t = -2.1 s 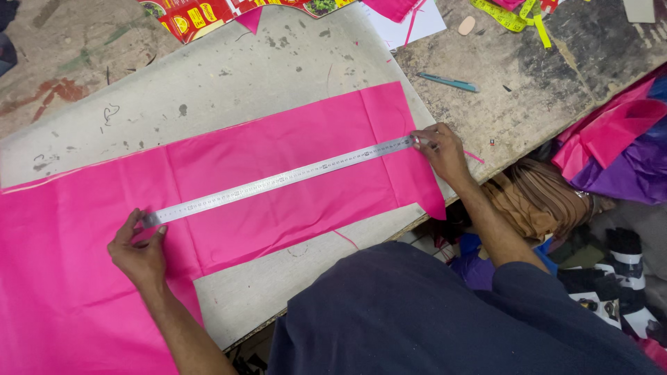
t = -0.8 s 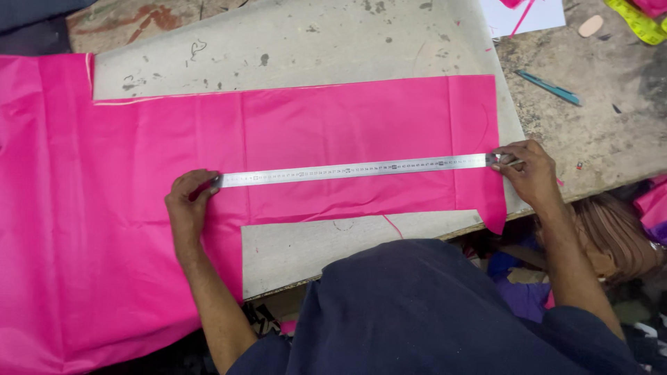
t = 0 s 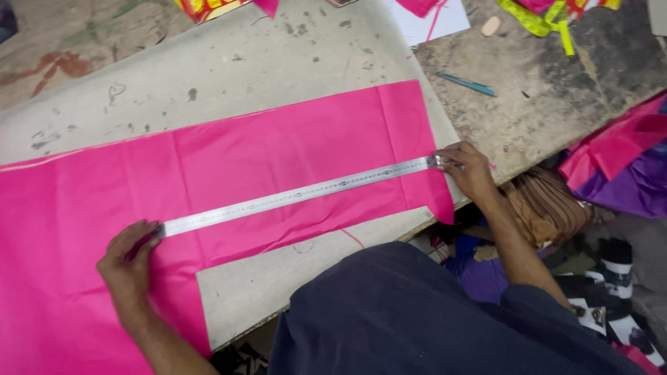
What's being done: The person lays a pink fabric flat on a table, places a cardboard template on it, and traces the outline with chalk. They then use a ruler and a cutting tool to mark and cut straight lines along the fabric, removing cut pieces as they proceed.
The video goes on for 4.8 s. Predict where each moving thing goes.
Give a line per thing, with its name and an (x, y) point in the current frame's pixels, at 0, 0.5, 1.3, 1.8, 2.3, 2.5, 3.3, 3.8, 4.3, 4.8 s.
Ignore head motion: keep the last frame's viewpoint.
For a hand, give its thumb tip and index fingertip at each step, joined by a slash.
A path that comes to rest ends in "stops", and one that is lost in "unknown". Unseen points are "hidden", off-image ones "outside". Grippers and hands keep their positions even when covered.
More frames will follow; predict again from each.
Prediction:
steel ruler: (299, 194) (298, 197) (298, 203) (303, 200) (308, 194) (306, 196) (298, 199) (292, 193) (289, 190) (284, 189)
teal utility knife: (467, 84) (467, 84) (467, 84) (467, 84) (467, 84) (467, 84) (467, 84) (467, 84) (467, 84) (445, 77)
left hand: (157, 237)/(152, 226) (156, 239)/(149, 226) (155, 248)/(149, 232) (156, 243)/(153, 230) (157, 238)/(154, 226) (156, 239)/(152, 227) (156, 240)/(159, 230) (259, 202)/(202, 215) (274, 197)/(187, 214) (273, 198)/(184, 204)
right hand: (440, 168)/(436, 152) (440, 171)/(438, 157) (439, 171)/(436, 158) (442, 170)/(438, 156) (441, 167)/(436, 153) (441, 168)/(437, 154) (439, 170)/(435, 156) (431, 165)/(429, 153) (424, 165)/(417, 154) (444, 86)/(438, 73)

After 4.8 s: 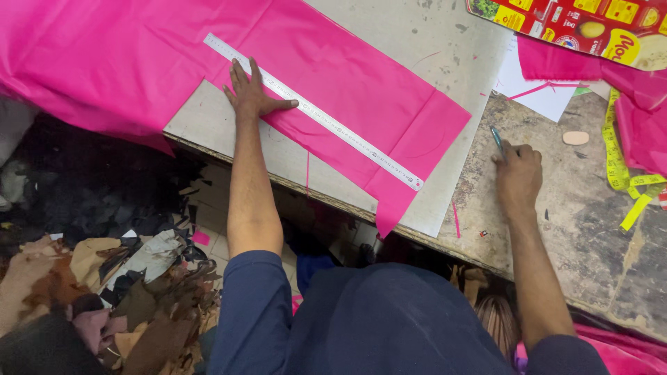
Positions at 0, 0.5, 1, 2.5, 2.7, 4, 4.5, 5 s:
teal utility knife: (499, 143) (499, 145) (500, 146) (466, 126) (430, 132) (221, 36) (223, 39) (293, 90)
left hand: (300, 107)/(247, 51) (300, 106)/(251, 53) (299, 105)/(251, 54) (301, 105)/(251, 54) (302, 104)/(248, 55) (314, 113)/(256, 70) (312, 117)/(251, 73) (309, 116)/(249, 71)
right hand: (497, 159)/(503, 144) (498, 155)/(504, 150) (498, 155)/(506, 152) (466, 140)/(473, 126) (436, 145)/(437, 126) (238, 46)/(226, 35) (233, 46)/(226, 41) (310, 103)/(309, 98)

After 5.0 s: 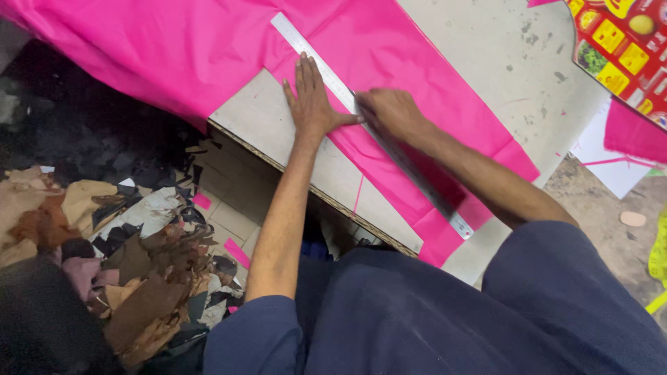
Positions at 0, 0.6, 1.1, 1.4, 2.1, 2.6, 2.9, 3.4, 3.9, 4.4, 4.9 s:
steel ruler: (372, 126) (372, 126) (368, 118) (376, 127) (417, 150) (313, 81) (314, 78) (308, 69) (305, 63) (303, 63) (302, 56)
teal utility knife: (361, 102) (497, 254) (451, 208) (463, 210) (544, 238) (435, 174) (436, 172) (418, 166) (402, 161) (388, 167) (514, 231)
large pink fabric sheet: (235, 36) (235, 36) (235, 36) (235, 36) outside outside stops
left hand: (362, 123)/(308, 58) (358, 112)/(305, 43) (344, 90)/(300, 36) (287, 31)/outside outside outside outside outside outside outside (298, 103)/(309, 91)
right hand: (370, 113)/(369, 107) (508, 264)/(497, 245) (445, 217)/(459, 204) (453, 224)/(464, 216) (521, 228)/(517, 227) (416, 177)/(417, 179) (415, 173)/(416, 173) (399, 166)/(400, 167) (385, 163)/(399, 156) (387, 174)/(396, 153) (504, 215)/(515, 220)

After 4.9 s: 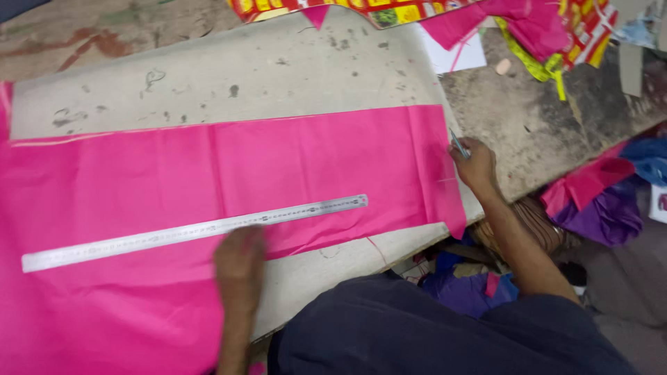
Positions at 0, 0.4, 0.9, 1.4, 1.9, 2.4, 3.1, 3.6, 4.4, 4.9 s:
steel ruler: (198, 230) (198, 230) (198, 230) (198, 230) (198, 230) (198, 230) (198, 230) (269, 208) stops
teal utility knife: (460, 147) (434, 108) (400, 108) (401, 98) (418, 96) (429, 106) (436, 142) (393, 201) (407, 201) (409, 201)
large pink fabric sheet: (115, 214) (151, 211) (178, 251) (125, 307) (141, 302) (161, 292) (65, 270) stops
left hand: (258, 251)/(256, 236) (435, 238)/(447, 224) (428, 230)/(434, 213) (420, 215)/(425, 205) (434, 208)/(442, 197) (453, 213)/(457, 207) (434, 230)/(441, 205) (169, 245)/(113, 247) (167, 236)/(116, 235) (168, 236)/(104, 236)
right hand: (444, 145)/(450, 139) (425, 118)/(425, 98) (401, 124)/(403, 108) (398, 118)/(397, 114) (413, 115)/(414, 112) (428, 123)/(429, 119) (443, 149)/(436, 138) (393, 207)/(386, 196) (403, 205)/(398, 193) (405, 204)/(401, 193)

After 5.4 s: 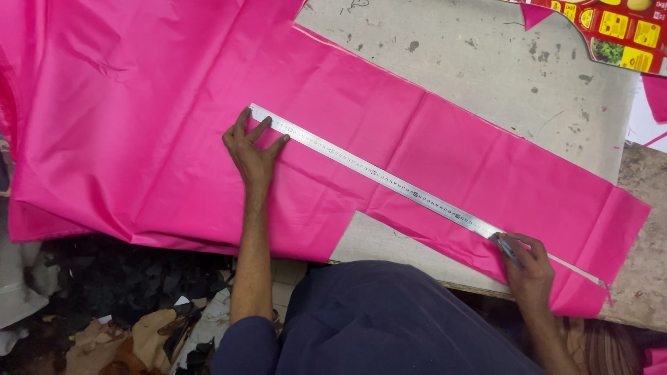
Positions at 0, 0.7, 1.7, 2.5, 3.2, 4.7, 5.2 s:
steel ruler: (373, 172) (376, 171) (383, 179) (415, 193) (372, 171) stops
teal utility knife: (508, 249) (509, 252) (500, 248) (345, 150) (276, 113) (292, 73) (293, 76)
left hand: (288, 142)/(263, 118) (289, 140)/(251, 109) (299, 144)/(266, 122) (326, 144)/(268, 114) (312, 144)/(268, 117) (336, 158)/(294, 114) (338, 165)/(298, 118)
right hand: (501, 249)/(503, 237) (502, 250)/(505, 239) (491, 247)/(498, 237) (356, 160)/(354, 149) (278, 122)/(277, 109) (291, 91)/(275, 87) (291, 96)/(281, 95)

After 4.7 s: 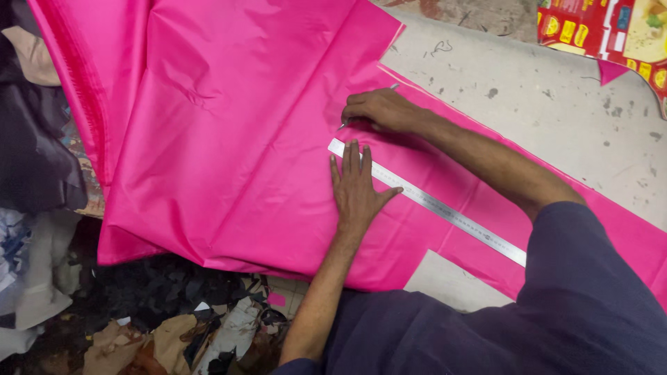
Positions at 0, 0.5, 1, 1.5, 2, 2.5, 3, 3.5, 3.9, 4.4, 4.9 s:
teal utility knife: (367, 107) (366, 109) (374, 96) (410, 41) (418, 81) (589, 67) (594, 199) (433, 193) (447, 207) (462, 168) hidden
rectangular pink fabric piece: hidden hidden hidden hidden (465, 157) (535, 191) (546, 216) (555, 218) (555, 218) (554, 236) (631, 152)
left hand: (401, 191)/(363, 146) (405, 199)/(368, 151) (404, 199)/(366, 152) (404, 195)/(365, 147) (400, 180)/(357, 131) (398, 176)/(344, 114) (393, 178)/(361, 118) (387, 178)/(354, 120) (382, 181)/(348, 123) (409, 174)/(389, 126) (539, 183)/(528, 106)
right hand: (362, 124)/(348, 119) (360, 128)/(352, 127) (358, 136)/(344, 132) (428, 46)/(430, 41) (413, 91)/(422, 80) (550, 70)/(546, 72) (580, 205)/(585, 189) (441, 208)/(435, 189) (454, 218)/(449, 199) (479, 165)/(468, 154) outside

